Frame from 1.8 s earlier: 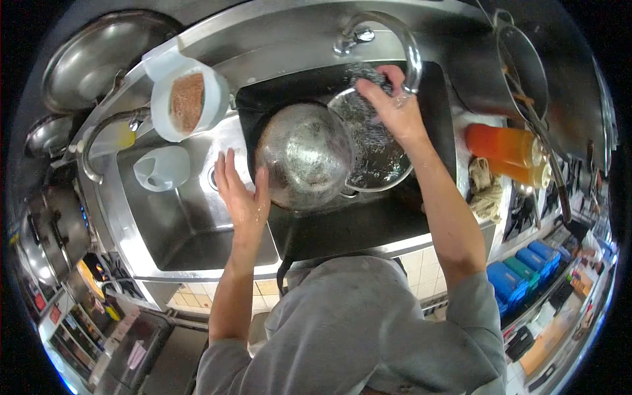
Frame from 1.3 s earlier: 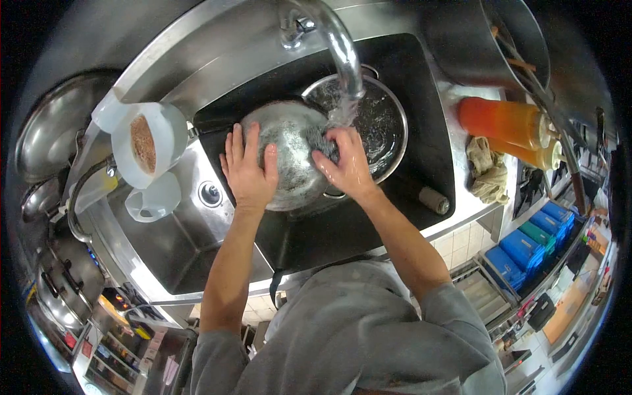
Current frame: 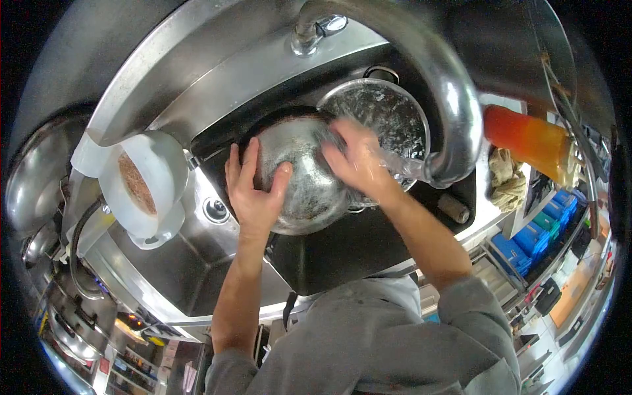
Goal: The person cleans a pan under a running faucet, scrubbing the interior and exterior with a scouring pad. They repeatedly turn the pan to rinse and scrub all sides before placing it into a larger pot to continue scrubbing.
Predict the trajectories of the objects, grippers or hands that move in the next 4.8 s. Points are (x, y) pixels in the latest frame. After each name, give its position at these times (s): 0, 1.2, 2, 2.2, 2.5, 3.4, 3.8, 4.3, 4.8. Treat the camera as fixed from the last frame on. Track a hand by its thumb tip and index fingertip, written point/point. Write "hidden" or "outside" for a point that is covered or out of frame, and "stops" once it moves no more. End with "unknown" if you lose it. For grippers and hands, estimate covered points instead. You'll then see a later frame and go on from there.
metal frying pan: (296, 171) (309, 174) (310, 177) (313, 183) (314, 181) (372, 167) (424, 166) (436, 143) (433, 169)
steel wool scouring pad: (333, 137) (354, 141) (304, 123) (293, 119) (367, 183) (402, 155) (434, 172) (446, 179) (447, 196)
left hand: (286, 168)/(254, 139) (286, 173)/(255, 146) (287, 173)/(258, 147) (289, 175)/(260, 149) (285, 169)/(250, 150) (322, 170)/(312, 147) (391, 132)/(393, 116) (440, 88)/(436, 93) (422, 100)/(422, 97)
right hand: (321, 144)/(325, 125) (353, 136)/(355, 126) (341, 127)/(340, 108) (308, 133)/(311, 117) (363, 189)/(369, 175) (401, 171)/(404, 152) (432, 189)/(442, 167) (441, 197)/(451, 183) (443, 193)/(445, 181)

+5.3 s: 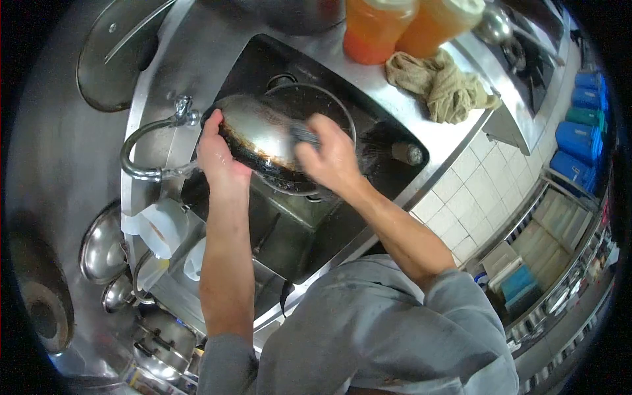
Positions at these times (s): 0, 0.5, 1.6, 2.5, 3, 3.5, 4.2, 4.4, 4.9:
metal frying pan: (264, 140) (246, 130) (235, 186) (235, 199) (232, 194) (245, 185) (254, 184) (254, 180) (255, 185)
steel wool scouring pad: (304, 135) (253, 156) (202, 152) (192, 191) (248, 205) (261, 174) (290, 174) (247, 183) (248, 199)
left hand: (219, 108)/(228, 103) (213, 119)/(224, 112) (194, 195)/(209, 188) (198, 203)/(213, 198) (205, 204)/(216, 198) (208, 199)/(221, 194) (206, 195)/(220, 189) (208, 193)/(221, 186) (212, 200)/(224, 192)
right hand: (299, 145)/(304, 133) (268, 163)/(273, 146) (205, 163)/(205, 152) (195, 190)/(195, 178) (246, 210)/(242, 193) (262, 173)/(260, 158) (286, 182)/(288, 169) (259, 188)/(258, 171) (258, 199)/(256, 183)

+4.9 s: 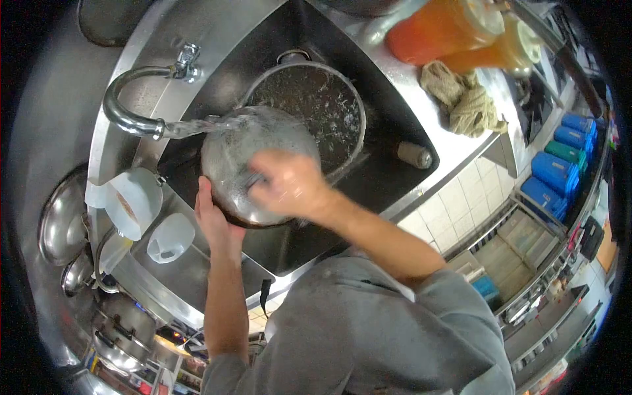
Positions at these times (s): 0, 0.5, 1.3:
metal frying pan: (257, 164) (253, 165) (257, 182)
steel wool scouring pad: (253, 180) (222, 131) (197, 177)
left hand: (203, 176)/(216, 168) (201, 141)/(210, 135) (213, 192)/(221, 188)
right hand: (265, 181)/(265, 162) (230, 145)/(235, 127) (206, 178)/(205, 163)

